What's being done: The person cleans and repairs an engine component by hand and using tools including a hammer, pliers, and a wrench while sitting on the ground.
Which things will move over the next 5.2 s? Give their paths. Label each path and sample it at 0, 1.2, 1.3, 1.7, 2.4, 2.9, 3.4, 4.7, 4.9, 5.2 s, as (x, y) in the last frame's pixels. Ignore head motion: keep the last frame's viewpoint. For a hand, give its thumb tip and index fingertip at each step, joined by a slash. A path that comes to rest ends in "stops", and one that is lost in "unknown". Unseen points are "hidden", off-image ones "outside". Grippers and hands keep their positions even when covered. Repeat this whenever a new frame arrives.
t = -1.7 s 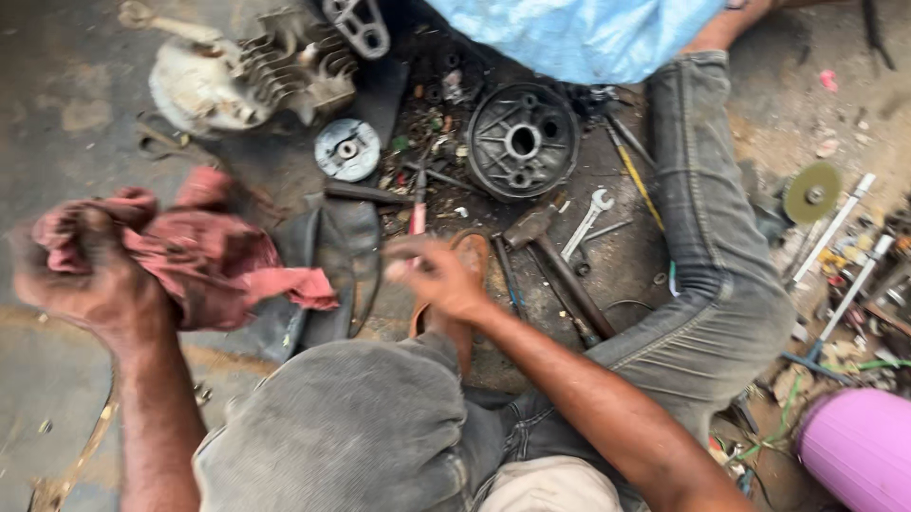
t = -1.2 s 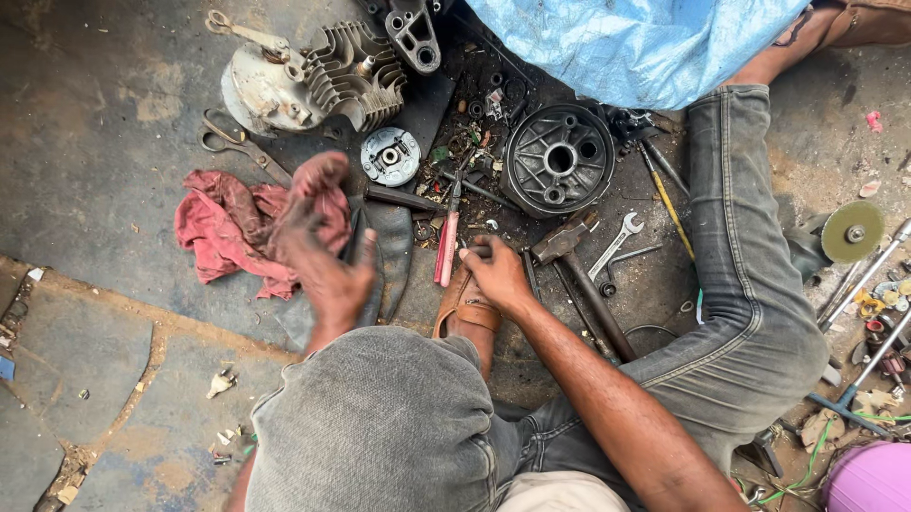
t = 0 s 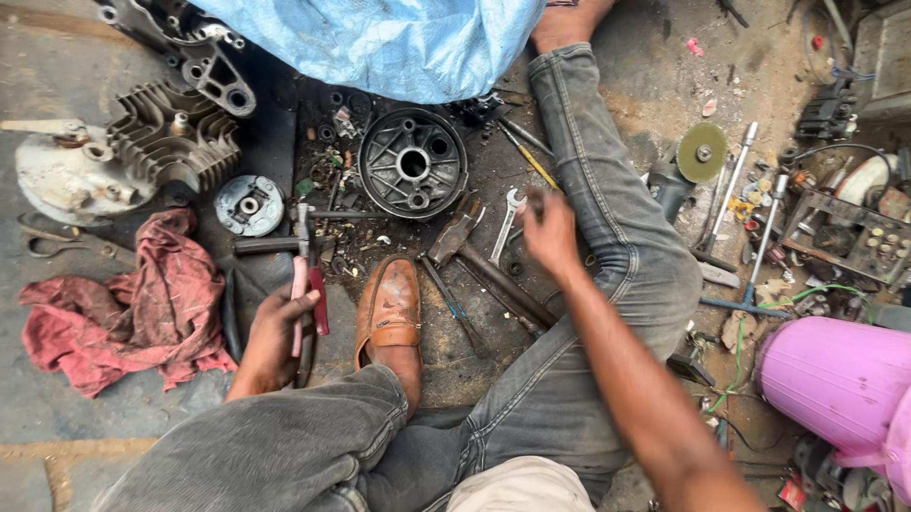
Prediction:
pliers with pink and red handles: (305, 277) (259, 272) (270, 272) (297, 266) (304, 271) (309, 265) (312, 260) (291, 292) (285, 305) (256, 315)
long thin steel rod: (527, 137) (484, 156) (470, 177) (497, 191) (505, 227) (458, 205) (428, 197) (472, 208) stops
short thick dark metal punch: (278, 245) (278, 245) (278, 245) (278, 245) (278, 245) (278, 245) (278, 245) (278, 245) (278, 245) (243, 235)
left hand: (319, 297)/(322, 287) (285, 326)/(275, 287) (300, 323)/(291, 287) (321, 316)/(320, 286) (330, 316)/(320, 282) (337, 310)/(325, 279) (342, 308)/(330, 273) (315, 328)/(310, 314) (313, 337)/(308, 327) (297, 345)/(298, 334)
right hand: (525, 206)/(531, 189) (501, 201)/(510, 195) (492, 228)/(497, 222) (497, 259)/(500, 220) (488, 233)/(472, 224) (434, 213)/(429, 203) (403, 204)/(405, 195) (438, 269)/(430, 251) (340, 264)/(328, 241) (279, 248)/(275, 224)

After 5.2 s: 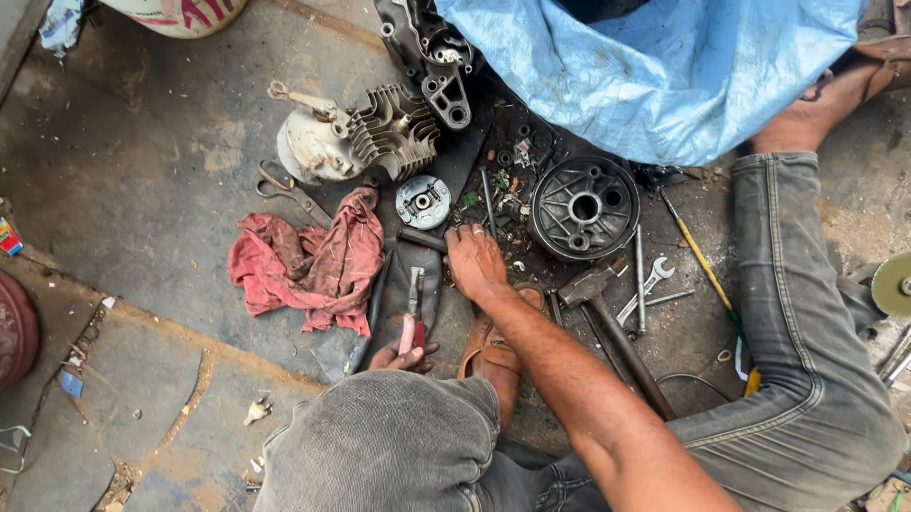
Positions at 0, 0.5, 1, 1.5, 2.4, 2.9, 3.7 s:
pliers with pink and red handles: (414, 313) (440, 309) (469, 304) (496, 291) (506, 294) (540, 281) (568, 277)
short thick dark metal punch: (426, 239) (468, 281) (543, 310) (575, 300) (583, 303) (598, 280) (630, 287)
left hand: (433, 350)/(432, 339) (441, 351)/(437, 332) (467, 357)/(462, 312) (497, 353)/(488, 305) (491, 344)/(478, 278) (531, 323)/(506, 267) (536, 321)/(537, 248)
right hand: (450, 260)/(453, 238) (483, 297)/(488, 274) (529, 310)/(537, 280) (560, 297)/(568, 271) (565, 301)/(571, 276) (634, 333)/(646, 310) (615, 351)/(636, 338)

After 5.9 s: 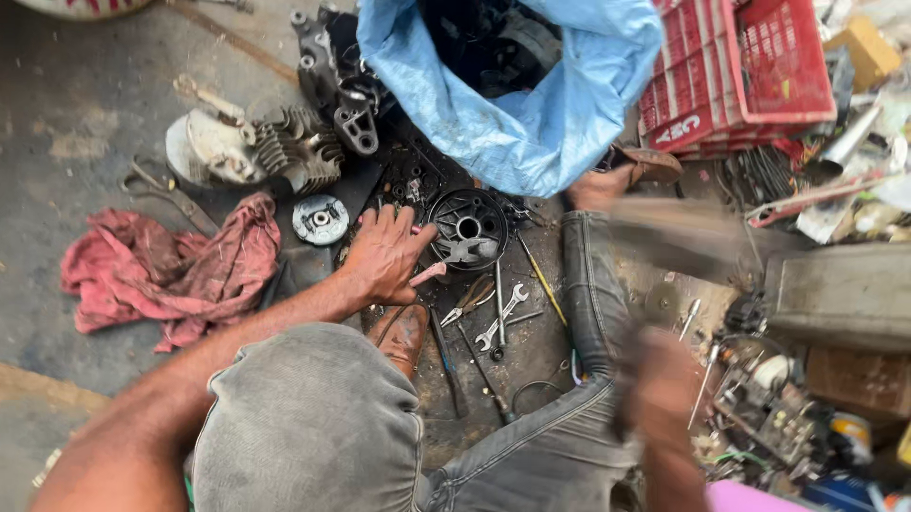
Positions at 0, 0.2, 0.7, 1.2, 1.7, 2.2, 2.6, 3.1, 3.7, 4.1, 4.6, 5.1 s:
pliers with pink and red handles: (447, 255) (455, 252) (448, 235) (443, 222) (444, 231) (445, 235) (446, 232) (450, 233) stops
short thick dark metal punch: (485, 249) (492, 247) (484, 224) (478, 208) (480, 220) (483, 228) (480, 227) (488, 228) hidden hidden hidden (489, 227)
heavy metal hammer: (658, 306) (820, 364) (607, 306) (557, 302) (528, 205) (507, 191) (536, 226) (546, 277) (515, 276) (508, 269) (518, 281) (843, 354)
blue plastic sack: (508, 74) (508, 74) (508, 74) (508, 74) (516, 56) (507, 58) (491, 71) stops
left hand: (413, 291)/(427, 232) (414, 298)/(429, 232) (438, 256)/(420, 214) (421, 251)/(408, 209) (421, 257)/(416, 210) (413, 262)/(420, 210) (409, 260)/(418, 210) (407, 265)/(420, 210) (437, 260)/(425, 215) (435, 255)/(419, 213) (411, 270)/(420, 211) (416, 271)/(422, 212)
right hand: (609, 325)/(607, 316) (579, 264)/(576, 269) (617, 327)/(589, 343) (566, 307)/(547, 325) (529, 204)/(524, 222) (515, 201)/(522, 213) (542, 242)/(542, 258) (550, 293)/(537, 310) (524, 303)/(525, 310) (516, 303)/(514, 315) (527, 308)/(515, 320) (575, 262)/(570, 267)

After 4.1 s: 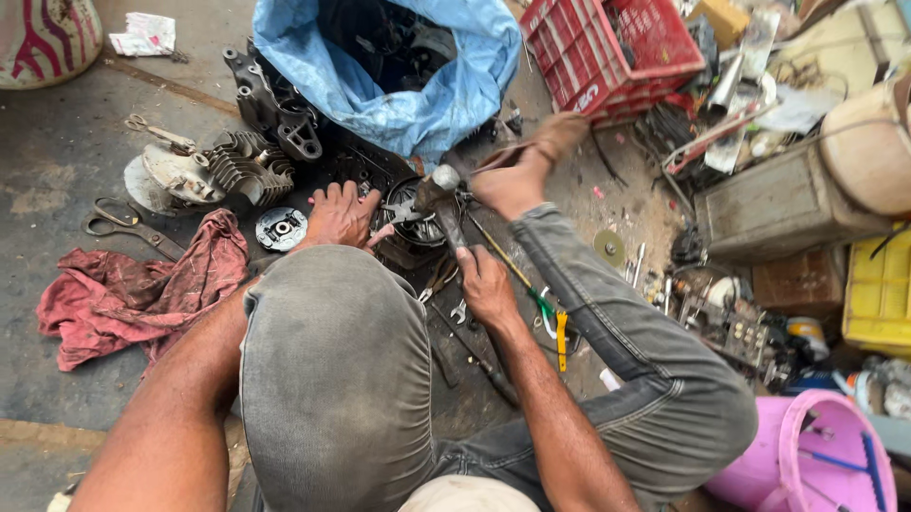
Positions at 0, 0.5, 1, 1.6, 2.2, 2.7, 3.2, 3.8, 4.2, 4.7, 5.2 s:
short thick dark metal punch: hidden hidden (428, 202) (424, 195) (424, 188) (421, 184) (417, 190) (416, 194) (420, 190) (418, 188) (412, 190)
heavy metal hammer: (450, 225) (459, 226) (692, 193) (688, 175) (563, 119) (667, 175) (504, 189) (481, 183) (461, 201) (659, 162) (600, 136)
left hand: (388, 236)/(366, 204) (370, 255)/(366, 201) (375, 255)/(368, 201) (380, 250)/(369, 200) (381, 240)/(369, 193) (389, 232)/(367, 194) (381, 228)/(364, 181) (378, 242)/(363, 198) (365, 247)/(360, 195) (379, 238)/(360, 196) (374, 246)/(358, 196)
right hand: (463, 248)/(466, 264) (470, 244)/(466, 261) (497, 195)/(497, 206) (533, 193)/(522, 206) (551, 188)/(532, 207) (564, 209)/(555, 199) (520, 214)/(508, 240) (501, 211)/(496, 224) (457, 231)/(460, 249) (553, 192)/(541, 202) (583, 198)/(569, 203)

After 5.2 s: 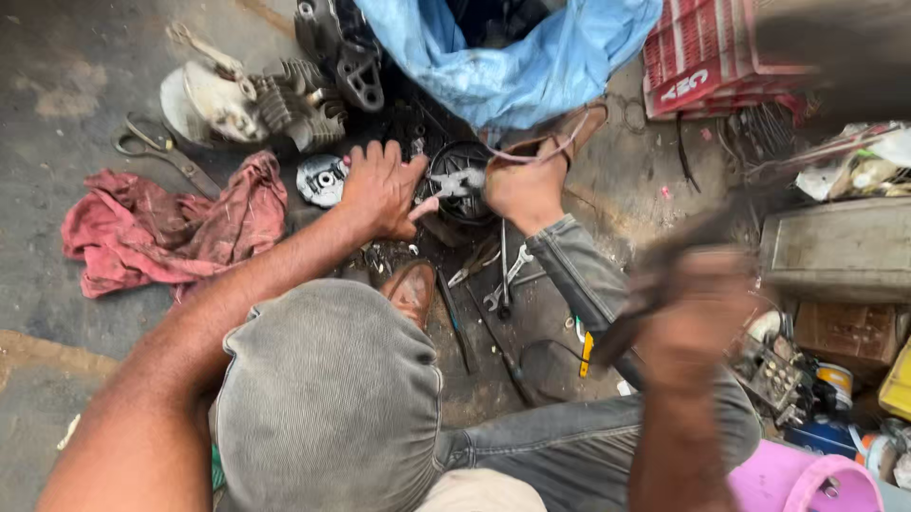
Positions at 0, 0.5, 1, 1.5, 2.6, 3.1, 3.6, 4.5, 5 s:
pliers with pink and red handles: (443, 191) (441, 188) (434, 191) (433, 183) (428, 190) (423, 193) (426, 199) (370, 212) (345, 258)
short thick dark metal punch: (474, 179) (470, 178) (467, 176) (463, 175) (459, 184) (451, 186) (453, 187) (414, 171) (377, 221)
heavy metal hammer: (740, 206) (523, 226) (503, 233) (825, 241) (592, 243) (513, 266) (510, 335) (556, 354) (560, 311)
left hand: (416, 232)/(412, 172) (409, 224)/(409, 159) (399, 227)/(405, 164) (390, 220)/(395, 165) (398, 216)/(399, 167) (388, 221)/(393, 172) (388, 231)/(389, 179) (379, 235)/(373, 227) (357, 273)/(357, 252)
right hand: (689, 277)/(666, 271) (525, 258)/(509, 276) (501, 250)/(509, 259) (625, 242)/(618, 246) (574, 277)/(545, 293) (495, 291)/(487, 312) (469, 335)/(479, 345) (488, 349)/(495, 360) (507, 318)/(500, 336)

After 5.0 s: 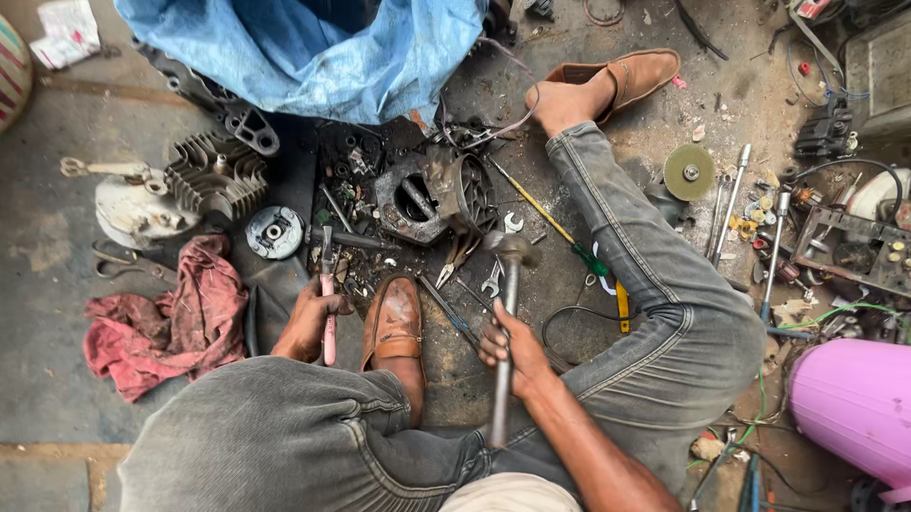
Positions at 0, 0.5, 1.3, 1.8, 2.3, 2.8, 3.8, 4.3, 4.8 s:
pliers with pink and red handles: (327, 292) (335, 289) (332, 295) (334, 295) (333, 298) (333, 297) (382, 215) (386, 189) (391, 191)
short thick dark metal punch: (353, 240) (361, 249) (361, 249) (361, 249) (361, 249) (361, 249) (411, 194) (417, 172) (423, 172)
heavy metal hammer: (510, 299) (505, 301) (480, 304) stops
round black ribbed metal hub: (471, 193) (471, 193) (460, 191) (421, 188) (421, 183) (417, 183) stops
left hand: (342, 303)/(341, 279) (347, 303)/(343, 279) (346, 310)/(342, 286) (347, 309)/(338, 281) (346, 313)/(333, 285) (347, 311)/(334, 282) (378, 251)/(352, 213) (379, 222)/(352, 195) (384, 220)/(356, 190)
right hand: (497, 300)/(500, 318) (481, 320)/(491, 323) (465, 229)/(481, 200) (387, 228)/(430, 195) (472, 183)/(490, 180) (460, 186)/(465, 196) (453, 195)/(456, 203) stops

